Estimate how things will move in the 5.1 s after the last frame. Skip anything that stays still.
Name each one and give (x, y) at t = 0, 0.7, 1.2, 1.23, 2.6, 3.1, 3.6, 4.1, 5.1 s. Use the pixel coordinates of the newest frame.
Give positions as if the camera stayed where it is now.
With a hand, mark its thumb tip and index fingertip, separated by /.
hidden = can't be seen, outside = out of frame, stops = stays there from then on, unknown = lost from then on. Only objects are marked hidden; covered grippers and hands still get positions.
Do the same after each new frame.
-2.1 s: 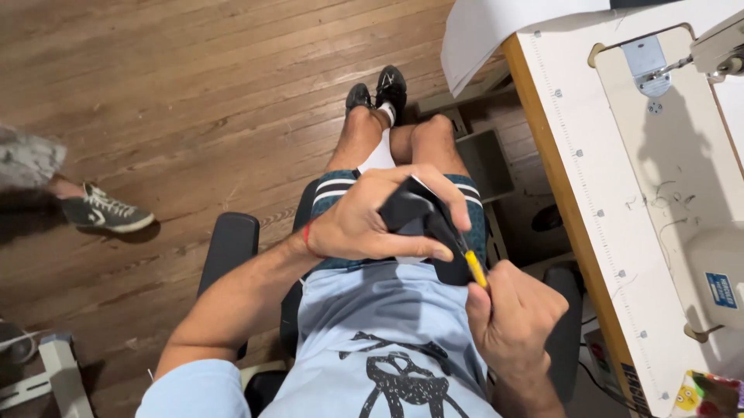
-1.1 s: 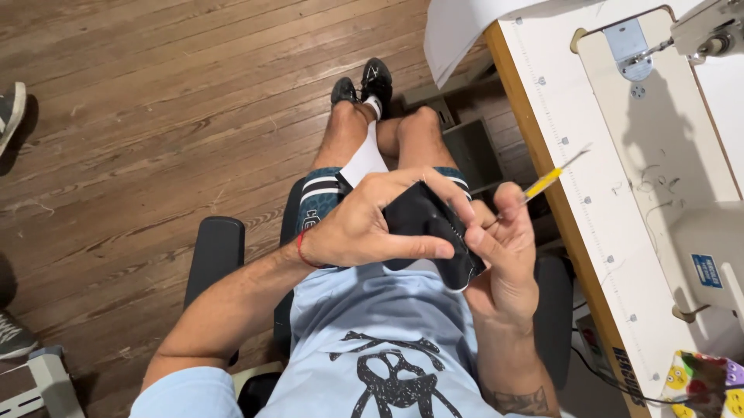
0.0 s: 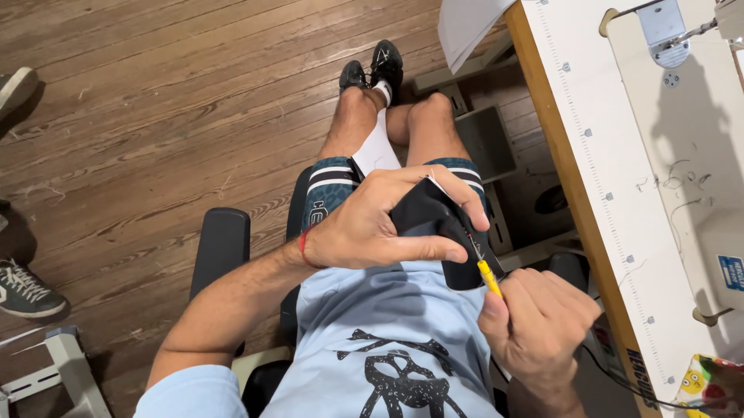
yellow seam ripper: (487, 275) (539, 271) (559, 238) (568, 237) (489, 296) (489, 295) (478, 276) (473, 274) (564, 259)
black and white fabric strip: (435, 221) (429, 223) (440, 227) (441, 230) (442, 236) (441, 237) (445, 245) (435, 246) (442, 251)
left hand: (466, 259)/(477, 220) (450, 257)/(464, 228) (468, 263)/(470, 235) (468, 265)/(475, 232) (457, 258)/(453, 251) (457, 262)/(454, 255) (463, 273)/(464, 264) (447, 276)/(456, 268) (465, 282)/(447, 253)
right hand: (492, 294)/(510, 317) (538, 283)/(516, 292) (469, 239)/(527, 252) (471, 241)/(531, 252) (491, 310)/(516, 331) (492, 312)/(516, 332) (482, 295)/(501, 312) (483, 288)/(503, 314) (460, 256)/(526, 268)

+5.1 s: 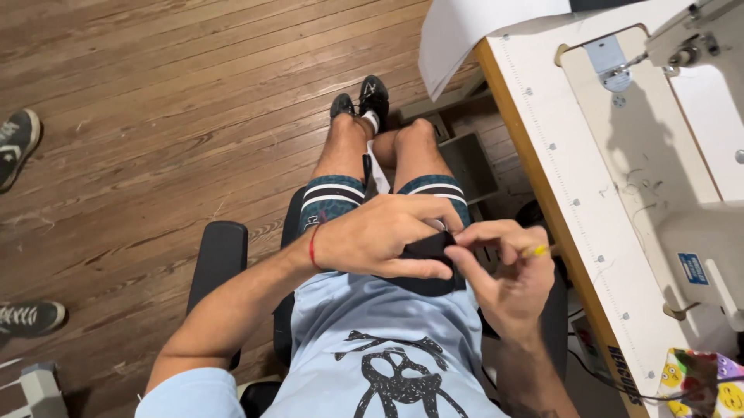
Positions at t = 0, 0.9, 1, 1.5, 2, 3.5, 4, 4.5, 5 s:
yellow seam ripper: (536, 251) (539, 201) (544, 232) (471, 278) (466, 267) (489, 223) (474, 271) (470, 259) (523, 230)
black and white fabric strip: (428, 250) (441, 267) (440, 263) (438, 263) (435, 264) (438, 271) (444, 264) (442, 268) (450, 273)
left hand: (449, 273)/(432, 251) (455, 246)/(440, 248) (449, 245)/(442, 244) (447, 243)/(444, 237) (450, 246)/(449, 238) (446, 237)/(459, 243) (443, 234)/(448, 237) (448, 237)/(453, 237) (455, 250)/(460, 245)
right hand: (444, 256)/(503, 261) (483, 229)/(506, 228) (533, 244)/(508, 258) (469, 280)/(490, 299) (465, 274)/(480, 289) (475, 228)/(462, 234) (475, 282)/(497, 302) (470, 267)/(489, 293) (515, 247)/(496, 256)

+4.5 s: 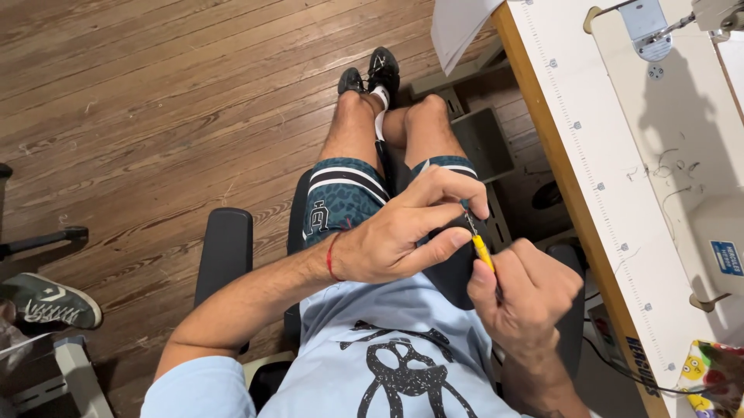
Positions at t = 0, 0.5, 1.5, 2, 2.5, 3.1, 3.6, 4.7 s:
yellow seam ripper: (481, 252) (540, 222) (468, 134) (647, 80) (545, 116) (429, 157) (433, 127) outside
black and white fabric strip: (451, 265) (459, 269) (430, 219) (380, 196) (477, 141) (370, 224) (325, 183) (335, 110)
left hand: (458, 232)/(463, 230) (465, 246)/(470, 238) (418, 180)/(457, 176) (318, 198)/(321, 180) (356, 126)/(357, 133) (352, 211)/(347, 203) (166, 180)/(160, 162) (286, 223)/(265, 146)
right hand: (481, 262)/(501, 287) (530, 241)/(509, 249) (456, 190)/(451, 168) (571, 159)/(620, 79) outside/(724, 175) (398, 222)/(419, 182) (436, 188)/(437, 146) (483, 3)/outside

